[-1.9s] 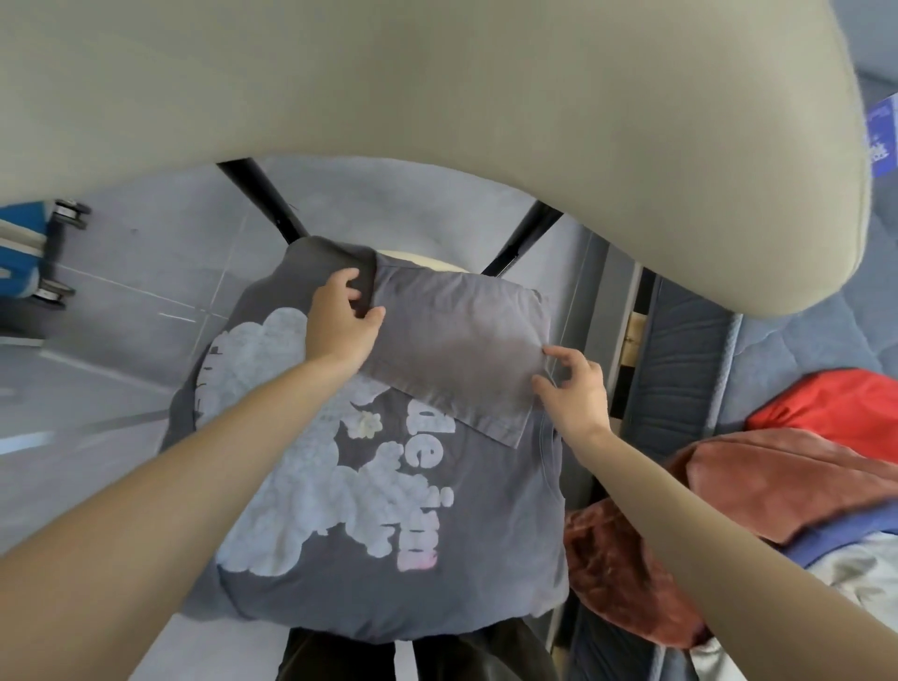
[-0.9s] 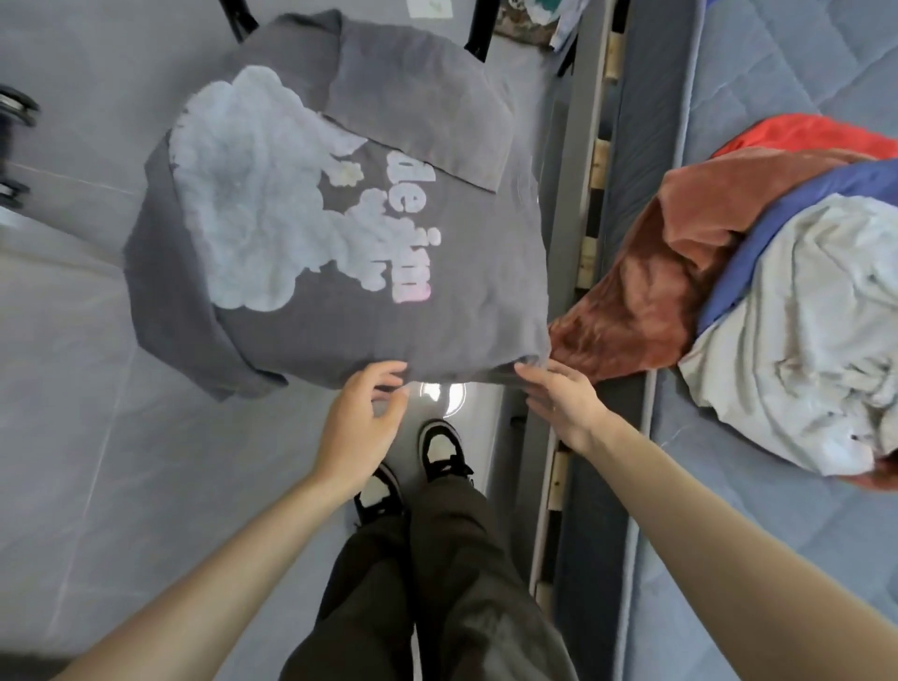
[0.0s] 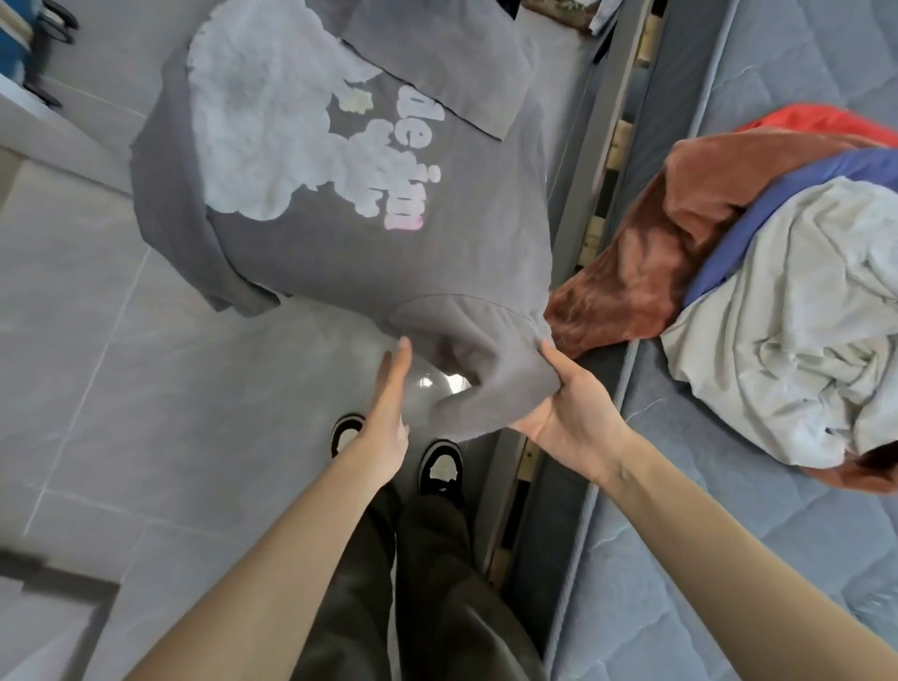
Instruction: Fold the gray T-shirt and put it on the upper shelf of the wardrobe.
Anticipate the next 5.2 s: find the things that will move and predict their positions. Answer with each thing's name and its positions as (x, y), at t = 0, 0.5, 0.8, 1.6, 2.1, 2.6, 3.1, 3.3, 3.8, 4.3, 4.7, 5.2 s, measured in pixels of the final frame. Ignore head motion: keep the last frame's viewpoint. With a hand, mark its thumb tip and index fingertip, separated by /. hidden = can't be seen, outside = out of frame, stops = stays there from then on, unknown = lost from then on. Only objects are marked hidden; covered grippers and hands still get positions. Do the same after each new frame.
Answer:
gray T-shirt: (358, 183) (366, 198) (371, 207) (342, 114) (364, 124) (391, 151) (404, 151) (406, 147) (361, 156) (360, 117) (364, 150) (313, 129)
left hand: (406, 329)/(398, 344) (421, 387)/(413, 377) (348, 392)/(345, 399) (387, 219)/(408, 198) (447, 145)/(469, 131) (501, 81)/(550, 71) (530, 63)/(552, 94) (530, 62)/(535, 73) (413, 53)/(421, 65) (513, 79)/(483, 33) outside outside
right hand: (535, 342)/(497, 340) (535, 363)/(506, 361) (534, 368)/(548, 364) (479, 220)/(467, 194) (506, 209)/(556, 224) (515, 225)/(537, 231) (534, 259)/(566, 245) (539, 242)/(567, 226) (488, 224)/(528, 198) (501, 242)/(508, 215) (499, 203)/(497, 195) (268, 176)/(282, 128)

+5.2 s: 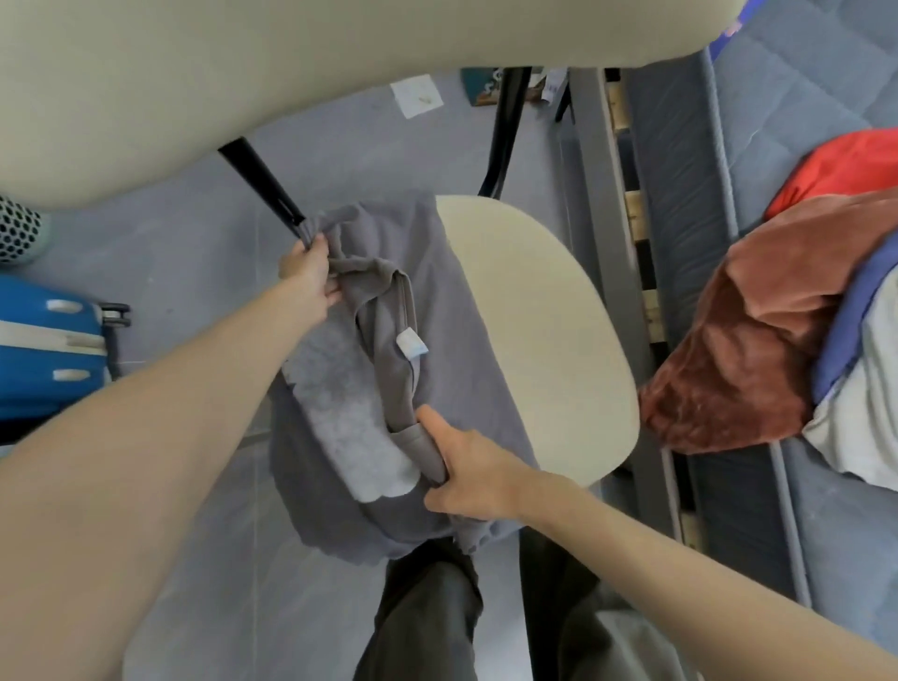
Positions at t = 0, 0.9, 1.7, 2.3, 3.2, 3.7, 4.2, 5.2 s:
gray T-shirt: (400, 376) (390, 385) (373, 388) (408, 392) (539, 447) outside outside (429, 336)
left hand: (322, 235)/(326, 236) (298, 306)/(316, 321) (246, 339)/(237, 320) (392, 313)/(457, 277) (361, 412)/(368, 427) outside outside (186, 313)/(197, 273)
right hand: (426, 495)/(414, 441) (458, 442)/(437, 439) (463, 421)/(461, 397) (489, 437)/(506, 437) (745, 307)/(721, 303) outside outside (571, 168)/(500, 147)

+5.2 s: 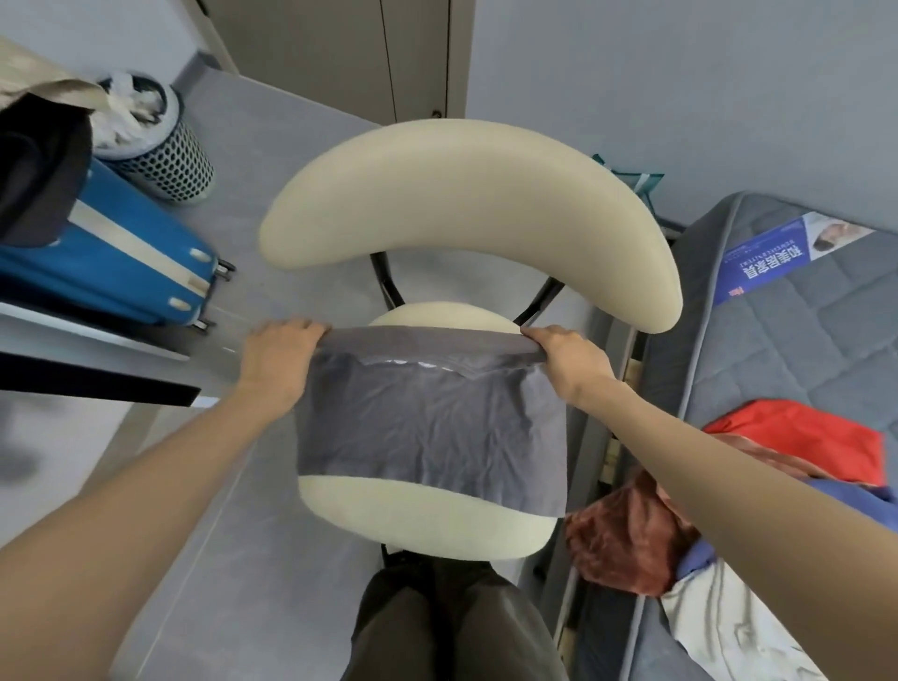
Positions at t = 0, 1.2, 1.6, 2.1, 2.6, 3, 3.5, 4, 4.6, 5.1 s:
gray T-shirt: (432, 414) (423, 418) (423, 418) (425, 420) (439, 422) (445, 450) (480, 458) (472, 462) (454, 510) (451, 354)
left hand: (311, 343)/(325, 320) (406, 404)/(410, 365) (385, 394)/(385, 365) (436, 391)/(453, 365) (445, 377)/(468, 361) (436, 424)/(433, 400) (451, 429)/(438, 414) (426, 471)/(433, 416) (400, 457)/(398, 432) (370, 393)/(370, 375)
right hand: (555, 357)/(523, 323) (446, 416)/(441, 377) (471, 408)/(474, 378) (442, 483)/(447, 450) (489, 514)/(465, 474) (533, 464)/(517, 455) (524, 450)/(528, 462) (511, 478)/(542, 416) (525, 479)/(531, 454) (543, 409)/(544, 389)

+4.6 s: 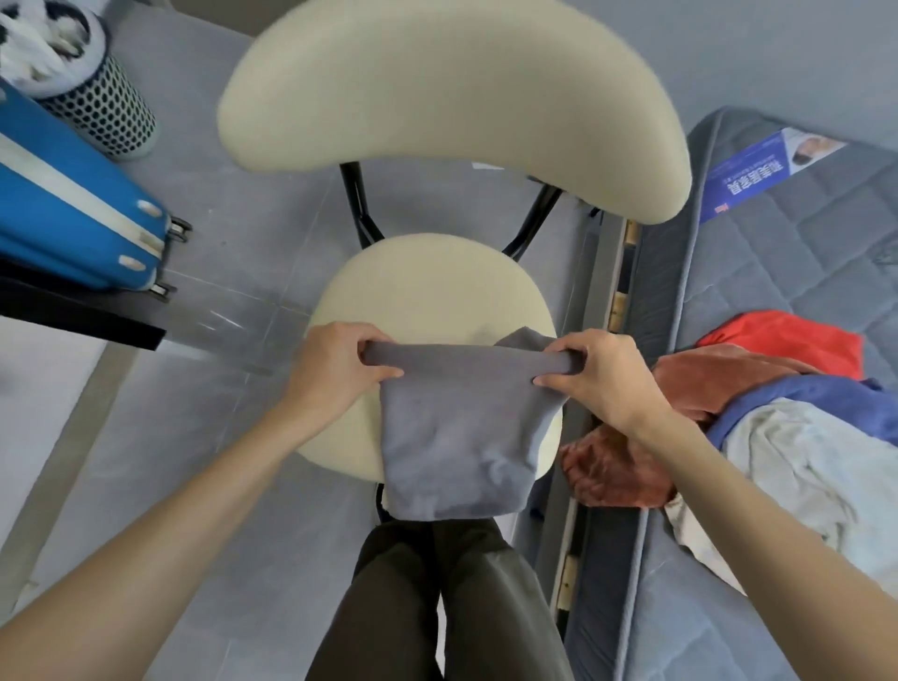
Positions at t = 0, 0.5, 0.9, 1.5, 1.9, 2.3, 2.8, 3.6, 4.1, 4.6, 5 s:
gray T-shirt: (463, 421) (455, 236) (458, 396) (457, 348) (459, 357) (457, 359) (458, 360) (434, 374) (262, 532) hidden hidden
left hand: (401, 371)/(396, 346) (367, 287)/(366, 261) (396, 469)/(397, 448) (414, 329)/(406, 331) (405, 340)/(394, 354) (445, 342)/(440, 315) (419, 341)/(411, 317) (377, 354)/(363, 328) (124, 597)/(71, 561) unknown
right hand: (535, 383)/(540, 358) (557, 294)/(559, 267) (524, 472)/(520, 456) (496, 332)/(524, 331) (518, 348)/(531, 342) (465, 340)/(468, 313) (488, 342)/(503, 313) (473, 344)/(492, 312) (294, 459)/(282, 385) unknown

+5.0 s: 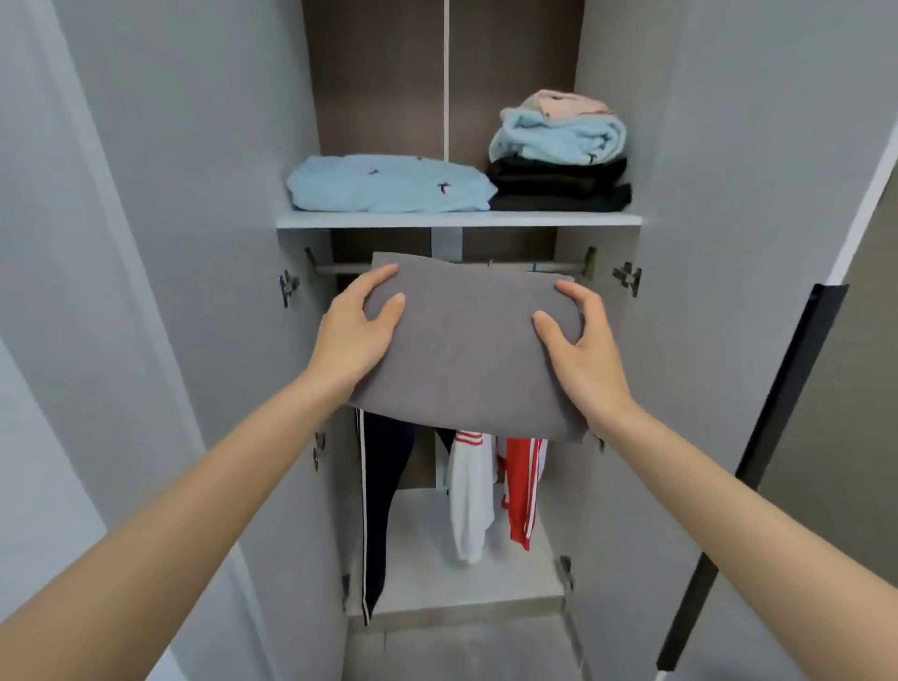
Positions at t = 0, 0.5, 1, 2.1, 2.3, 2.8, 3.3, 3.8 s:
gray T-shirt: (467, 347) (479, 178) (416, 133) (357, 174) (357, 171) (372, 156) stops
left hand: (401, 289)/(397, 259) (421, 140)/(415, 118) (371, 107)/(364, 91) (344, 150)/(343, 156) (342, 149)/(340, 153) (378, 142)/(378, 127) (437, 172)/(434, 151) (477, 260)/(480, 237)
right hand: (541, 311)/(558, 280) (531, 141)/(544, 122) (451, 101)/(459, 87) (366, 152)/(364, 158) (369, 148)/(366, 153) (416, 139)/(410, 130) (472, 179)/(465, 171) (540, 263)/(533, 253)

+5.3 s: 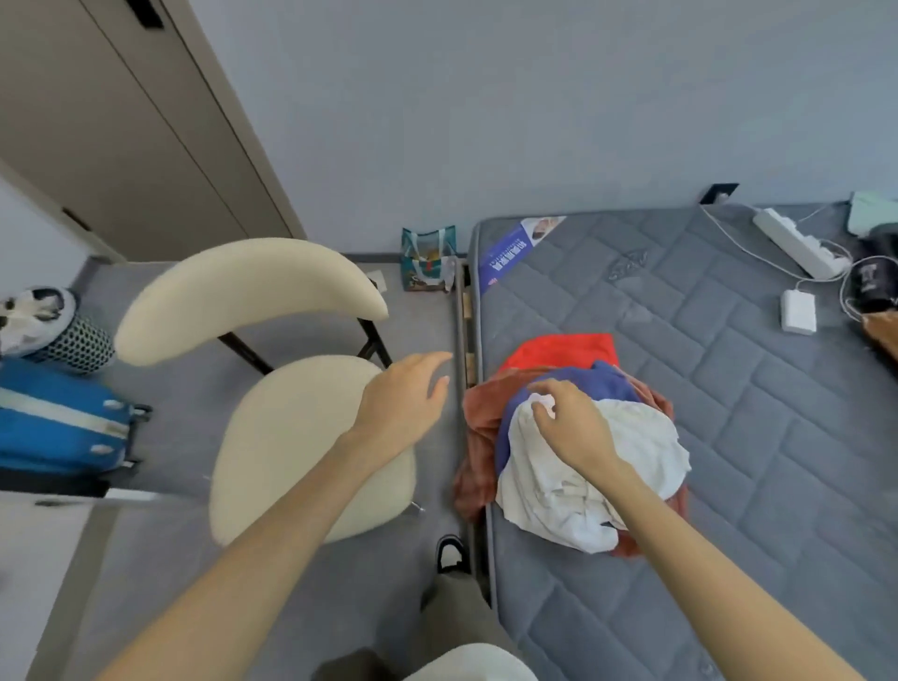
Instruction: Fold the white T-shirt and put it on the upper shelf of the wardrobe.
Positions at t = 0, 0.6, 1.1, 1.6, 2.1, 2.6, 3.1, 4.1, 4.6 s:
white T-shirt: (589, 470) (585, 458) (578, 438) (420, 435) (30, 514) outside outside outside outside
left hand: (444, 371)/(448, 344) (495, 427)/(500, 412) (542, 424)/(532, 381) (385, 339)/(381, 303) (170, 384)/(179, 377) outside outside outside outside
right hand: (537, 404)/(528, 388) (573, 463)/(572, 446) (559, 383)/(552, 385) (421, 216)/(410, 216) outside (80, 128)/(89, 135) (40, 168)/(10, 171) (316, 268)/(318, 265) (272, 115)/(240, 108)

